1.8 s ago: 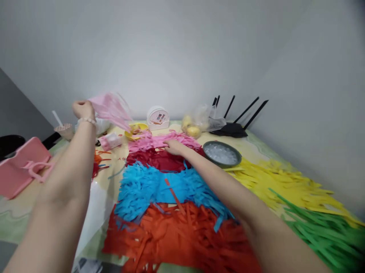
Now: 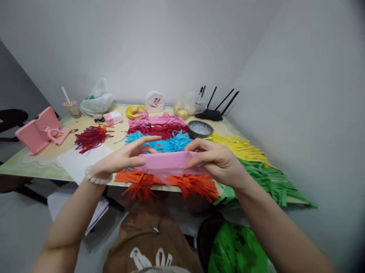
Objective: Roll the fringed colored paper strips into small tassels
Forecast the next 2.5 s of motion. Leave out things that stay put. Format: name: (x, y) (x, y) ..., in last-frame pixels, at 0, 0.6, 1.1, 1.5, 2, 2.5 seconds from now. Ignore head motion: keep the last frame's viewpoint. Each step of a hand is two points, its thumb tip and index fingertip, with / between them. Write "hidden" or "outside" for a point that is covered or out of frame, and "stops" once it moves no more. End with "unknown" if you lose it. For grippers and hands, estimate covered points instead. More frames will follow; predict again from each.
left hand: (153, 166)/(163, 148) (163, 163)/(155, 169) (162, 161)/(155, 167) (157, 159)/(164, 158) (157, 168)/(160, 172) (157, 165)/(160, 156)
right hand: (200, 161)/(184, 171) (180, 163)/(178, 162) (183, 163)/(184, 160) (188, 163)/(186, 165) (192, 165)/(185, 171) (184, 163)/(181, 158)

